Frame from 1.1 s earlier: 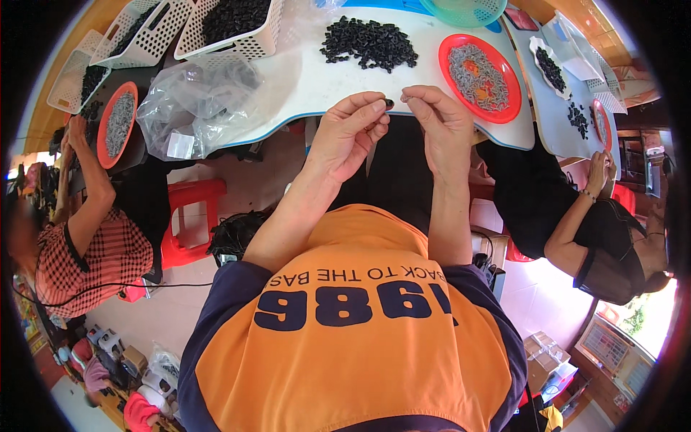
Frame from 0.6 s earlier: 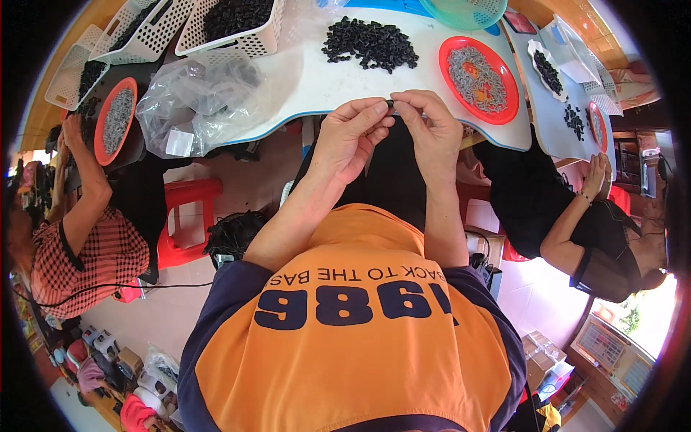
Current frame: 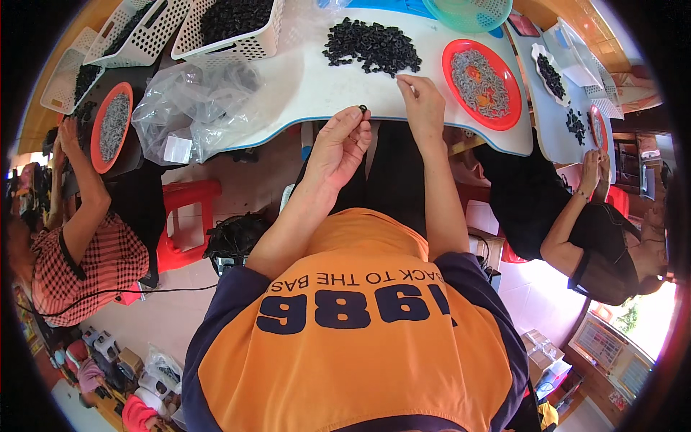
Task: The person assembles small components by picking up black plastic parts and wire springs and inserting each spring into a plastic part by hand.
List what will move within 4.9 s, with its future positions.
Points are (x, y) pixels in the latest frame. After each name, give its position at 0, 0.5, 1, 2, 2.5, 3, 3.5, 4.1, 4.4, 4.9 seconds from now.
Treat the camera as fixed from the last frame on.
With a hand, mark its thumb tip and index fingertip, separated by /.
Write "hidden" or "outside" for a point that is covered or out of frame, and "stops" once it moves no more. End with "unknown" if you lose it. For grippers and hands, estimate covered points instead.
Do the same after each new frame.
black plastic housing: (363, 109) (355, 110) (359, 120) (356, 127) (357, 136) (358, 144) (353, 142) (358, 143) (356, 141) hidden
small black plastic insert: hidden (394, 76) (385, 112) (359, 129) (360, 137) (361, 144) (356, 143) (361, 143) (359, 141) hidden
left hand: (353, 112)/(357, 111) (345, 113)/(348, 112) (347, 123)/(353, 118) (347, 133)/(352, 121) (349, 143)/(354, 135) (347, 146)/(352, 140) (340, 141)/(344, 142) (344, 139)/(348, 137) (339, 134)/(344, 131) (303, 30)/(305, 24)
right hand: (400, 84)/(399, 79) (395, 80)/(397, 74) (391, 111)/(383, 100) (364, 140)/(364, 126) (355, 155)/(349, 134) (357, 154)/(351, 137) (350, 151)/(348, 134) (353, 154)/(351, 131) (348, 149)/(349, 125) (404, 122)/(402, 103)

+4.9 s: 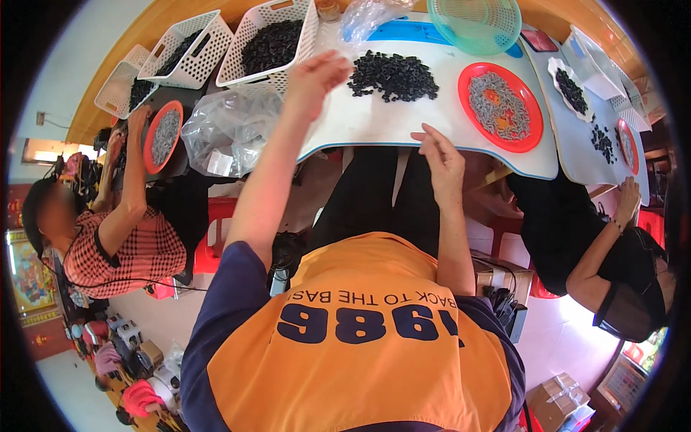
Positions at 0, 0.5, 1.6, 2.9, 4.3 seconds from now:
black plastic housing: hidden hidden (368, 95) (374, 115) (384, 156)
small wire spring: hidden hidden hidden (468, 103) (390, 156)
left hand: (334, 63)/(336, 57) (393, 85)/(389, 78) (371, 103)/(368, 98) (368, 118)/(371, 109) (382, 164)/(380, 149)
right hand: (423, 142)/(423, 126) (471, 137)/(468, 127) (507, 97)/(509, 94) (469, 110)/(469, 100) (397, 161)/(400, 131)

